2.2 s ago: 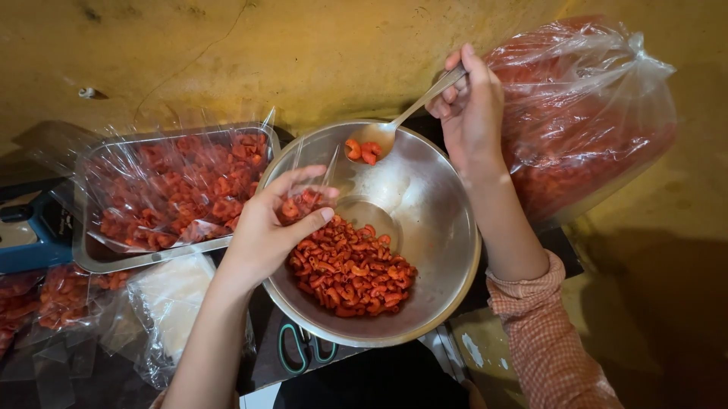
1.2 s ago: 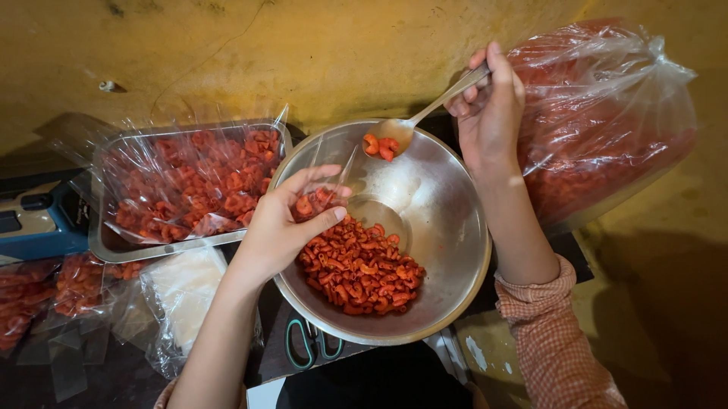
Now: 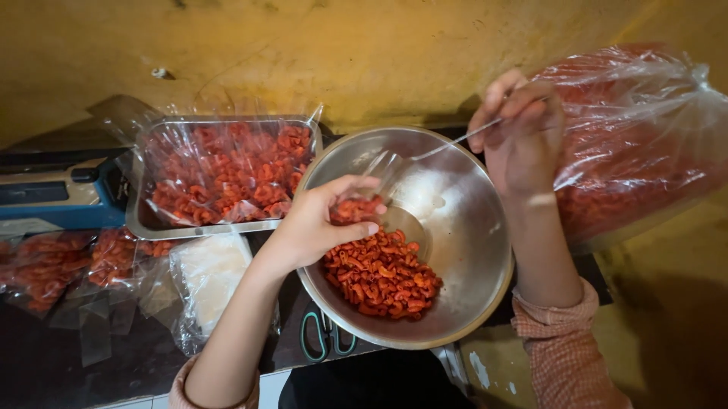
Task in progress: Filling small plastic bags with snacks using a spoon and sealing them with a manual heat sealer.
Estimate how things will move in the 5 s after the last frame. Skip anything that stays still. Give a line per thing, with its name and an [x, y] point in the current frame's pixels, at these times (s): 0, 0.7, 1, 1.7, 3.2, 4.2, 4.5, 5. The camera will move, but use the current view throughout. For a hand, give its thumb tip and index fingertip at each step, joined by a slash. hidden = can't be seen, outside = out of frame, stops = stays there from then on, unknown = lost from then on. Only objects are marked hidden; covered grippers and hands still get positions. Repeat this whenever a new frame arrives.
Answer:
metal spoon: [438, 150] [433, 160] [437, 151] [432, 163] [435, 161] [423, 165] [417, 173] [410, 173]
small clear plastic snack bag: [364, 199] [363, 205] [363, 201] [361, 205] [360, 203] [357, 205] [356, 206] [351, 208]
left hand: [374, 232]/[380, 182] [374, 231]/[381, 186] [375, 233]/[381, 187] [375, 233]/[381, 188] [376, 230]/[378, 186] [381, 230]/[381, 213] [378, 232]/[373, 181] [380, 231]/[387, 210]
right hand: [533, 105]/[507, 115] [528, 94]/[498, 107] [536, 84]/[506, 96] [520, 110]/[493, 122] [540, 98]/[505, 108] [507, 111]/[485, 120] [494, 125]/[470, 130] [483, 133]/[465, 141]

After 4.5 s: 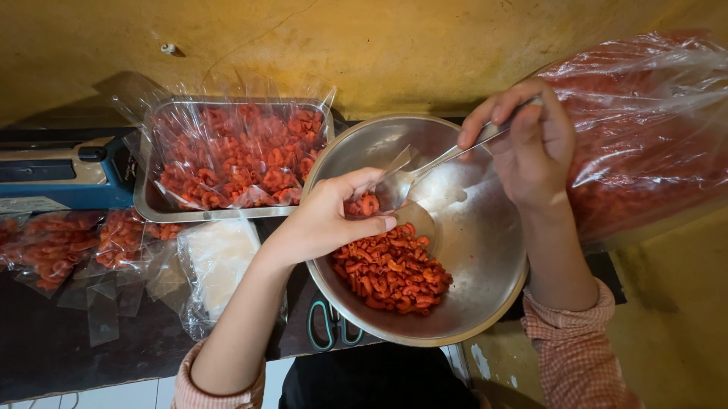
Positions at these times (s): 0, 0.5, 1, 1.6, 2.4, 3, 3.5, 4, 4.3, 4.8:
metal spoon: [438, 162] [431, 162] [430, 160] [490, 114] [426, 179] [422, 178] [422, 177] [444, 158] [481, 114] [457, 118]
left hand: [393, 223]/[388, 170] [397, 222]/[404, 201] [394, 222]/[405, 190] [392, 212]/[399, 173] [389, 210]/[396, 169] [391, 212]/[398, 170] [392, 213]/[399, 169] [387, 206]/[392, 158] [387, 215]/[393, 178] [393, 222]/[400, 197]
right hand: [526, 114]/[497, 119] [513, 122]/[492, 130] [517, 115]/[494, 126] [623, 63]/[589, 63] [427, 129]/[425, 141] [433, 133]/[425, 135] [434, 130]/[427, 130] [479, 79]/[462, 89] [564, 48]/[541, 60] [586, 79]/[553, 89]

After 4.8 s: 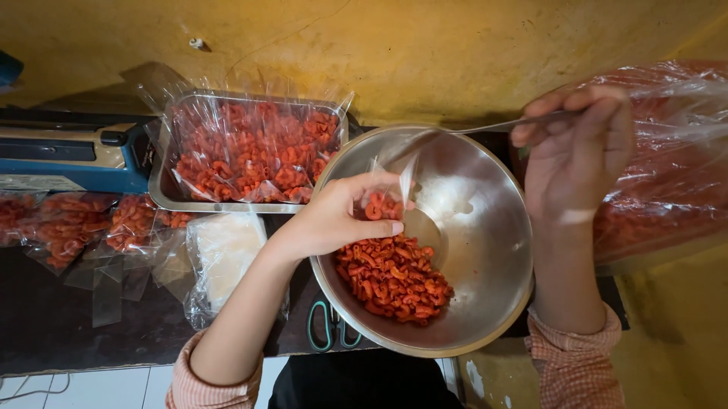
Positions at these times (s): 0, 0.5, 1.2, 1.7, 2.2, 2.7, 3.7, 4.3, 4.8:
metal spoon: [472, 130] [447, 157] [453, 153] [459, 159] [478, 148] [549, 116] [454, 186] [429, 210] [429, 210]
small clear plastic snack bag: [384, 198] [384, 197] [387, 197] [385, 193] [386, 191] [383, 191] [387, 189] [384, 189] [301, 218]
left hand: [401, 227]/[410, 203] [402, 228]/[405, 206] [405, 232]/[400, 196] [399, 226]/[401, 180] [400, 224]/[408, 181] [400, 221]/[413, 181] [400, 220]/[407, 186] [403, 219]/[409, 182] [327, 244]/[325, 221]
right hand: [603, 101]/[570, 108] [547, 124]/[526, 130] [574, 111]/[540, 122] [576, 114]/[546, 125] [608, 109]/[574, 116] [719, 99]/[683, 85] [469, 153]/[476, 138] [474, 144]/[485, 122] [321, 243]/[273, 202]

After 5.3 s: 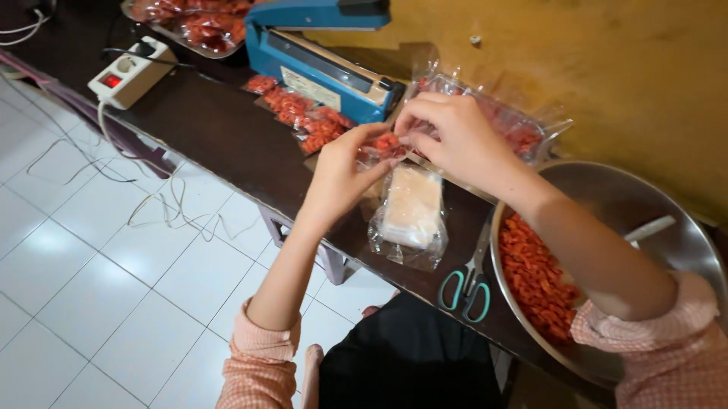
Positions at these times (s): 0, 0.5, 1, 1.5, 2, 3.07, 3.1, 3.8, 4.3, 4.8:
small clear plastic snack bag: [388, 143] [402, 128] [403, 129] [402, 133] [406, 130] [414, 133] stops
small clear plastic snack bag: hidden hidden hidden hidden hidden hidden hidden hidden [427, 243] [589, 216]
left hand: [399, 165]/[391, 126] [397, 156]/[391, 126] [403, 151]/[394, 115] [407, 152]/[399, 122] [403, 156]/[394, 111] [404, 227]/[394, 220] [405, 224]/[391, 221] [405, 231]/[407, 219] [417, 252]/[410, 246] [568, 211]/[580, 200]
right hand: [402, 141]/[404, 136] [415, 118]/[416, 114] [419, 129]/[417, 125] [416, 149]/[412, 130] [416, 144]/[410, 116] [434, 266]/[432, 242] [433, 265]/[432, 241] [424, 265]/[438, 225] [432, 264]/[440, 236] [602, 243]/[599, 229]

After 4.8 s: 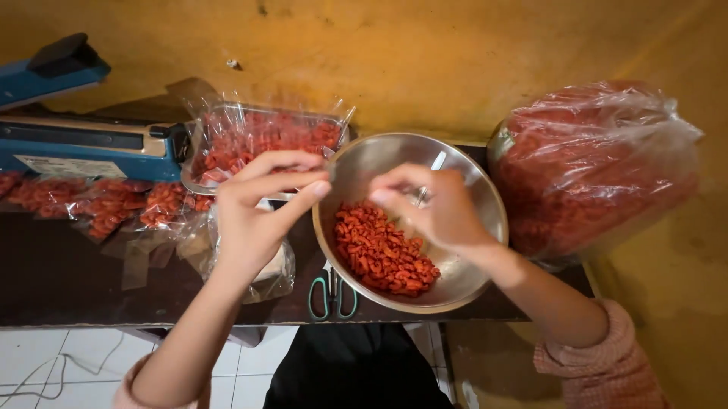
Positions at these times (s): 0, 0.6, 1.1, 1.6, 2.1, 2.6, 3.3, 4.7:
metal spoon: [428, 182] [428, 182] [425, 185] [420, 188] [420, 160] [404, 179] [409, 184] [490, 123]
small clear plastic snack bag: [350, 185] [413, 156] [388, 150] stops
left hand: [329, 190]/[329, 177] [404, 160]/[409, 162] [390, 158]/[389, 153] [385, 156]/[386, 151] [379, 153]/[381, 150] [379, 154]/[384, 150] [380, 154]/[383, 150] [381, 160]/[385, 148]
right hand: [374, 202]/[370, 191] [429, 156]/[427, 154] [446, 163]/[442, 153] [440, 168]/[444, 157] [440, 139]/[440, 136] [425, 158]/[416, 159] [437, 142]/[427, 148] [546, 90]/[539, 100]

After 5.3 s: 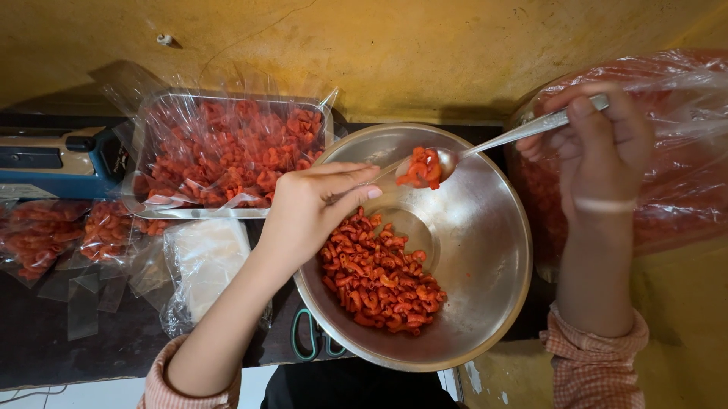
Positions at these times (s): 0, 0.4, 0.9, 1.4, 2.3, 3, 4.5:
metal spoon: [495, 142] [472, 152] [439, 176] [445, 190] [538, 158] [513, 144] [473, 172]
small clear plastic snack bag: [381, 182] [387, 186] [382, 192] [386, 201] [390, 212] [390, 213] [379, 217]
left hand: [376, 194]/[379, 172] [379, 201]/[385, 176] [390, 218]/[391, 173] [386, 225]/[395, 183] [381, 231]/[400, 196] [381, 232]/[399, 197] [392, 255]/[420, 217]
right hand: [572, 98]/[563, 109] [543, 117]/[525, 121] [509, 173]/[485, 169] [502, 195]/[478, 186] [619, 96]/[606, 108] [584, 88]/[569, 101] [548, 143]/[536, 145]

